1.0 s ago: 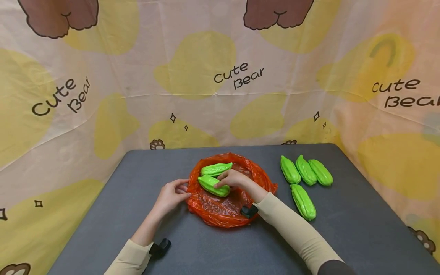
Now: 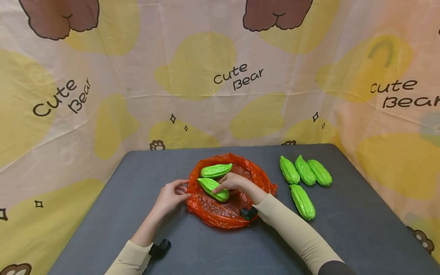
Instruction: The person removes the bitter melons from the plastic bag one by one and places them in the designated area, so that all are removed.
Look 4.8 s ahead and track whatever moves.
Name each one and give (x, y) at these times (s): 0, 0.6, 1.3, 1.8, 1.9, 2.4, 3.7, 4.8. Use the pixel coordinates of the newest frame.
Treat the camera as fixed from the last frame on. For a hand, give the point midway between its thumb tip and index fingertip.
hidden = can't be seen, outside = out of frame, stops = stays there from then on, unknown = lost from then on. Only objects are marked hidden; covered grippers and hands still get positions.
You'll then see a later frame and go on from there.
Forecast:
green bitter melon: (214, 189) (216, 186) (222, 182) (227, 179) (228, 179) (234, 178) (256, 173) (278, 172)
right hand: (213, 190) (215, 187) (220, 182) (225, 180) (225, 180) (232, 178) (256, 172) (280, 172)

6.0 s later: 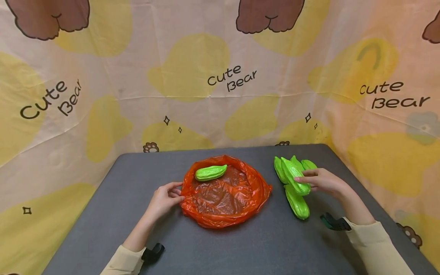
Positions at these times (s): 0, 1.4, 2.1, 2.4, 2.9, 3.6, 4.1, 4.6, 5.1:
green bitter melon: (296, 176) (315, 191) (316, 198) stops
right hand: (296, 176) (317, 190) (318, 196) (317, 198) (315, 200) (314, 199) (315, 197) stops

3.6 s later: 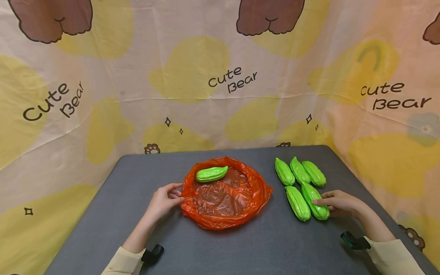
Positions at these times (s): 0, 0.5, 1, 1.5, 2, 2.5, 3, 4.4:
right hand: (315, 200) (317, 199) (317, 199) (319, 199) (325, 193) (323, 185) (307, 182) (263, 174)

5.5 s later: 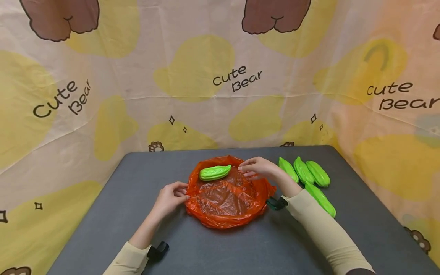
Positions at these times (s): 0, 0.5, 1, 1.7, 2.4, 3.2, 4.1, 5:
right hand: (237, 168) (228, 170) (224, 171) (220, 169) (210, 173) (210, 172) (212, 169) (214, 168)

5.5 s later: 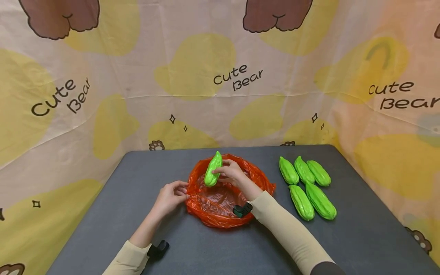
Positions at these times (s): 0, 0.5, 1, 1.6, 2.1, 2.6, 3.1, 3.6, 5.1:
green bitter melon: (213, 170) (212, 169) (216, 169) (222, 171) (228, 172) (237, 173) (246, 176) (257, 177) (287, 179)
right hand: (213, 166) (212, 165) (215, 164) (222, 165) (228, 167) (237, 168) (246, 169) (257, 170) (287, 172)

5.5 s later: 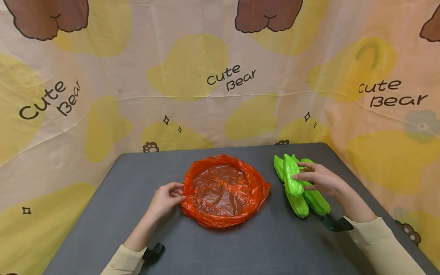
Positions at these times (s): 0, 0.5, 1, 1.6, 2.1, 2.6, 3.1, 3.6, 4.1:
green bitter melon: (292, 176) (302, 177) (313, 179) (326, 181) (333, 187) (337, 192) (338, 199) (334, 201) (332, 200)
right hand: (293, 170) (303, 171) (314, 172) (327, 174) (333, 180) (338, 186) (338, 193) (334, 195) (332, 194)

